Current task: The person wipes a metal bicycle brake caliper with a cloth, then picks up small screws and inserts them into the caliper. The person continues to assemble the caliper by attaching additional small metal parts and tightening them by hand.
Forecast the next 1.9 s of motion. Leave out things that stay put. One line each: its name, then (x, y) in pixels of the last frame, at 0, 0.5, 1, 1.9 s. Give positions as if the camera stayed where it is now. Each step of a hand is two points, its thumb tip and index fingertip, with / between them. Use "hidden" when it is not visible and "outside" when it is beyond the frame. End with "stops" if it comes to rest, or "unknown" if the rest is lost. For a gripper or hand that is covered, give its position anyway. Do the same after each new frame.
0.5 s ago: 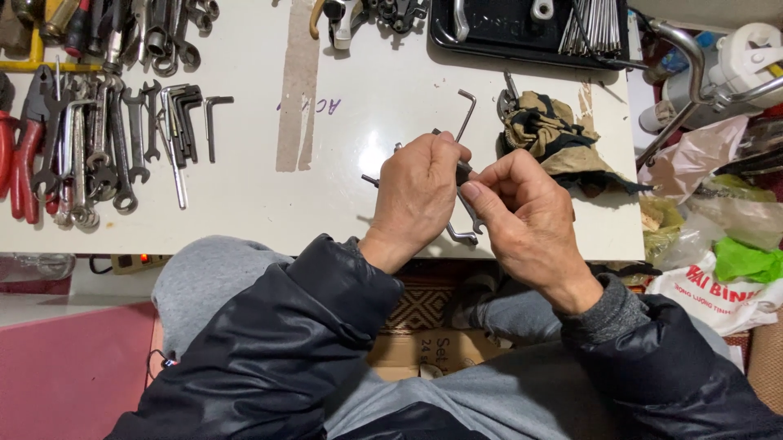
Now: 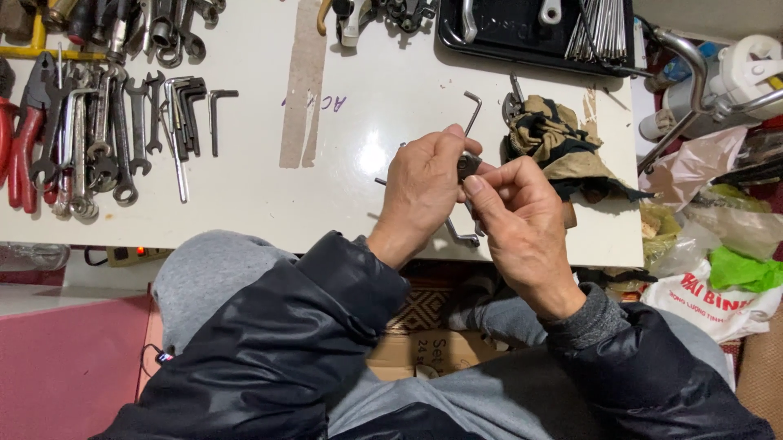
metal bicycle brake caliper: (461, 169) (457, 177) (457, 177) (460, 185)
dark metal wrench: (473, 169) (485, 185) (485, 185) (481, 194)
left hand: (458, 128)/(484, 158) (460, 133)/(480, 156) (459, 131)/(483, 152) (465, 148)/(478, 177)
right hand: (471, 180)/(482, 190) (474, 198)/(489, 189) (483, 192)/(486, 188) (490, 200)/(479, 205)

